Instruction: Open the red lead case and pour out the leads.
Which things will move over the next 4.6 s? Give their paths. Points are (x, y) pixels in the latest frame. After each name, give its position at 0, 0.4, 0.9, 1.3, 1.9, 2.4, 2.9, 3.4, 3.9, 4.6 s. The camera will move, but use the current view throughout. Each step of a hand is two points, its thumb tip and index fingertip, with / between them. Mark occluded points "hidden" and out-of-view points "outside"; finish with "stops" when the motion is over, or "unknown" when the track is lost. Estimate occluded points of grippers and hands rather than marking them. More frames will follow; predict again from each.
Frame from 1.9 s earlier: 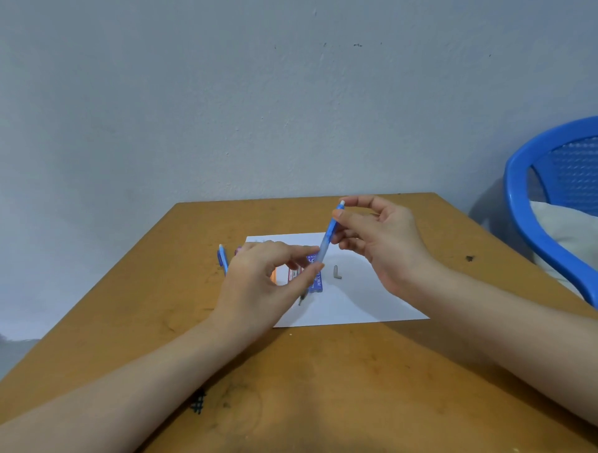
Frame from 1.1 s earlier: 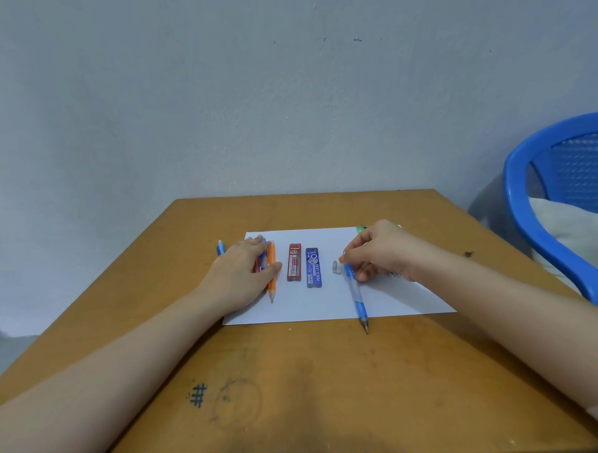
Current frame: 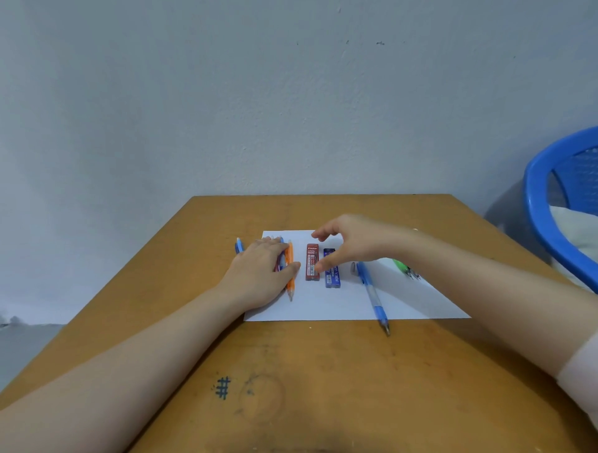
red lead case: (312, 262) (313, 261) (311, 244) (318, 236) (322, 231) (327, 236) (323, 229) (347, 221) (347, 226) (337, 236)
left hand: (299, 259)/(288, 238) (299, 259)/(288, 235) (297, 256)/(288, 235) (320, 252)/(312, 224) (308, 239)/(310, 220) (308, 242)/(311, 224) (305, 237)/(310, 217) (336, 245)/(335, 217) (293, 221)/(323, 229) (282, 217)/(326, 235)
right hand: (312, 266)/(309, 232) (304, 272)/(299, 235) (311, 238)/(301, 216) (335, 231)/(324, 210) (346, 241)/(344, 217) (347, 241)/(344, 222) (348, 235)/(343, 218) (348, 226)/(343, 208) (368, 228)/(336, 196) (367, 219)/(334, 218)

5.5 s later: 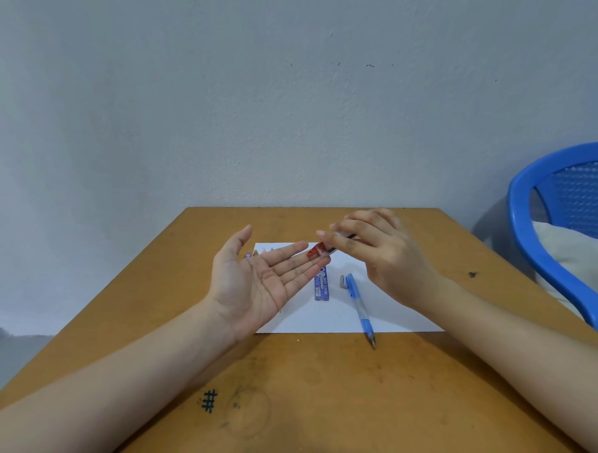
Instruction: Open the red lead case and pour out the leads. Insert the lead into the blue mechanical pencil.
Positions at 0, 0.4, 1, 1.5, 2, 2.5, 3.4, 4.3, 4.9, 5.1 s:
red lead case: (326, 248) (329, 243) (326, 239) (326, 238) (344, 231) (334, 226) (305, 235) (304, 284) stops
thin pencil lead: hidden hidden (307, 248) (296, 238) (263, 240) (256, 235) (253, 234) (262, 235) stops
left hand: (261, 223)/(314, 246) (271, 228)/(312, 249) (304, 260)/(300, 249) (282, 236)/(287, 222) (256, 224)/(250, 209) (256, 227)/(247, 208) (256, 230)/(250, 210) (265, 234)/(261, 214) stops
right hand: (353, 234)/(324, 223) (361, 233)/(329, 221) (353, 238)/(328, 222) (343, 246)/(326, 225) (347, 241)/(340, 201) (335, 235)/(326, 191) (306, 224)/(307, 206) (298, 263)/(291, 262) (303, 244)/(292, 235) (320, 255)/(311, 239)

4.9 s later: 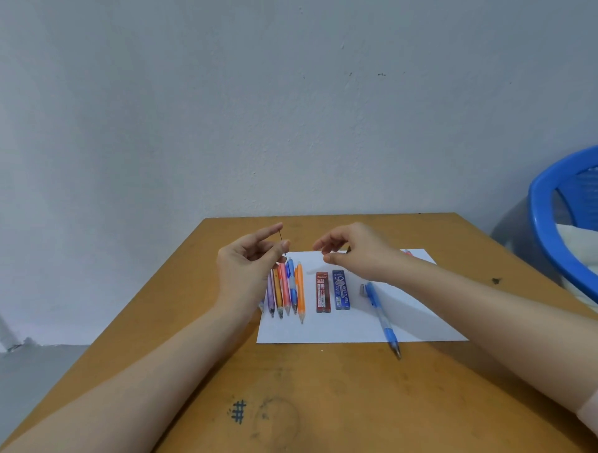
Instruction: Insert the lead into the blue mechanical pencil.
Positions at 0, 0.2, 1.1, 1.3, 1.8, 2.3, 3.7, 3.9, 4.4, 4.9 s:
blue mechanical pencil: (383, 318) (383, 318) (381, 297) (365, 293) (353, 296) (352, 296) (351, 296) (354, 298) (353, 298) (322, 292)
thin pencil lead: (282, 243) (283, 244) (299, 257) (306, 258) (310, 257) (311, 256) (317, 262) hidden hidden hidden
left hand: (284, 243)/(281, 224) (286, 244)/(283, 224) (292, 239)/(287, 227) (291, 238)/(286, 228) (293, 236)/(286, 226) (291, 235)/(283, 226) (307, 247)/(308, 238) (314, 254)/(319, 242) (328, 263)/(325, 240) (319, 256)/(322, 232)
right hand: (321, 254)/(310, 245) (340, 264)/(330, 248) (367, 284)/(354, 260) (355, 287)/(338, 264) (348, 294)/(328, 265) (346, 295)/(328, 265) (346, 299)/(328, 270) (346, 296)/(330, 268) (344, 295)/(331, 263) (348, 280)/(338, 263)

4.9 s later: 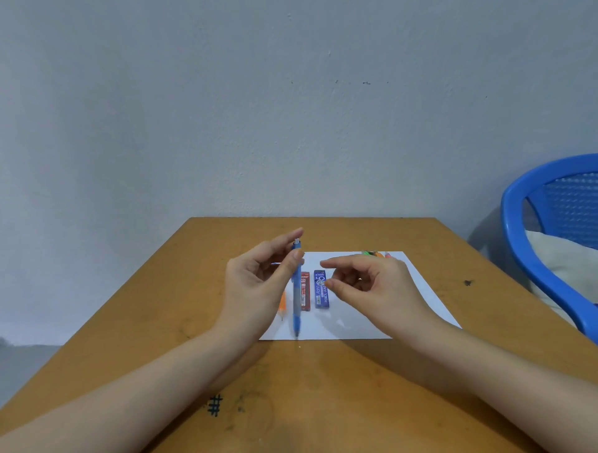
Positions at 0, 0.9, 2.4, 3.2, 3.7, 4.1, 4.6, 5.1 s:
blue mechanical pencil: (297, 288) (276, 273) (292, 288) (286, 292) stops
clear cap of the blue pencil: (342, 288) (342, 288) (342, 288) (342, 288) (342, 288) (342, 288) (338, 280) (330, 274)
tiny pencil eraser plug: hidden (345, 295) (329, 274) (327, 282) (328, 276) (325, 279) (324, 278) hidden
left hand: (299, 255)/(301, 232) (302, 259)/(309, 244) (317, 283)/(323, 272) (318, 292)/(316, 282) (318, 289)/(316, 279) stops
right hand: (326, 279)/(317, 262) (342, 286)/(342, 291) (335, 269)/(331, 271) (332, 274)/(331, 278) (333, 266)/(326, 269) (339, 281)/(332, 268) (343, 275)/(333, 275) (332, 273)/(327, 267)

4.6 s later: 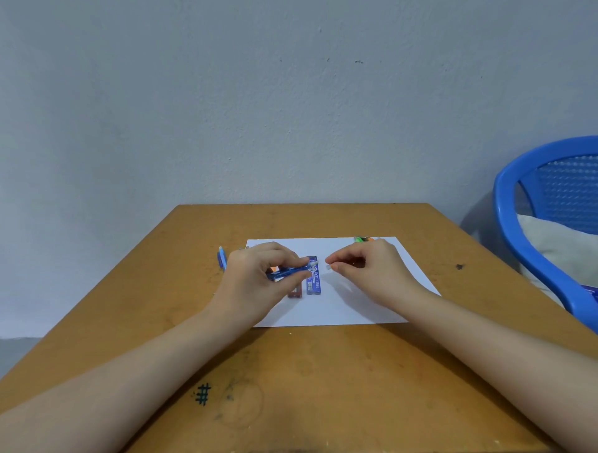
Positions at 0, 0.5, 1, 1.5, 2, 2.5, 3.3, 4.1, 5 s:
blue mechanical pencil: (275, 275) (275, 275) (275, 276) (279, 277) (322, 259) (322, 228) (327, 241) (328, 242) (312, 222)
clear cap of the blue pencil: (330, 266) (321, 260) (320, 259) (324, 257) (342, 214) (337, 183) hidden (352, 193) (323, 175)
left hand: (305, 274)/(304, 264) (306, 272)/(305, 261) (305, 275)/(304, 266) (302, 272)/(311, 262) (298, 266)/(304, 255) (293, 253)/(311, 274) (291, 239)/(337, 291) (299, 243)/(338, 291) (304, 255)/(322, 281)
right hand: (335, 261)/(325, 261) (323, 259)/(318, 252) (323, 260)/(317, 249) (319, 261)/(314, 250) (339, 224)/(331, 216) (330, 188)/(323, 181) (339, 191)/(351, 209) (341, 189)/(351, 208) (315, 188)/(300, 183)

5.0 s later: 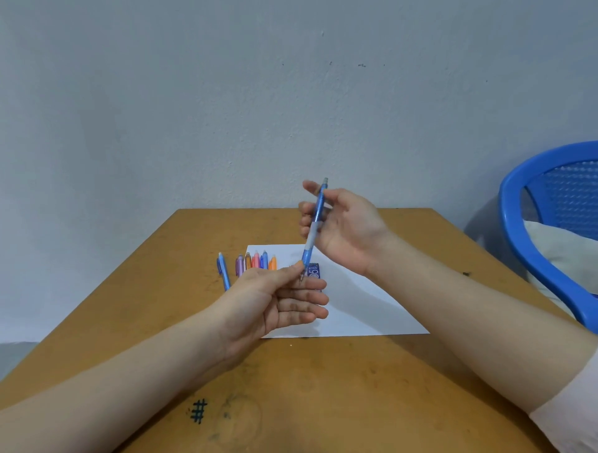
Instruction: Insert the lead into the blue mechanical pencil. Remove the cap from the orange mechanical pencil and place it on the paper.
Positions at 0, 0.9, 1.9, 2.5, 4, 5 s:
blue mechanical pencil: (314, 229) (370, 264) hidden hidden (373, 282) hidden
orange mechanical pencil: (273, 263) (273, 263) (271, 288) (276, 270) (283, 252) (284, 253)
clear cap of the orange pencil: hidden (274, 257) hidden hidden (340, 231) (325, 281)
left hand: (306, 264)/(325, 291) (273, 266)/(263, 241) (261, 266)/(260, 246) (262, 266)/(260, 245) (273, 258)/(280, 238) (274, 258)/(283, 239)
right hand: (317, 194)/(302, 189) (355, 261)/(360, 243) (260, 289)/(272, 258) (277, 261)/(276, 239) (343, 223)/(338, 230) (326, 284)/(320, 277)

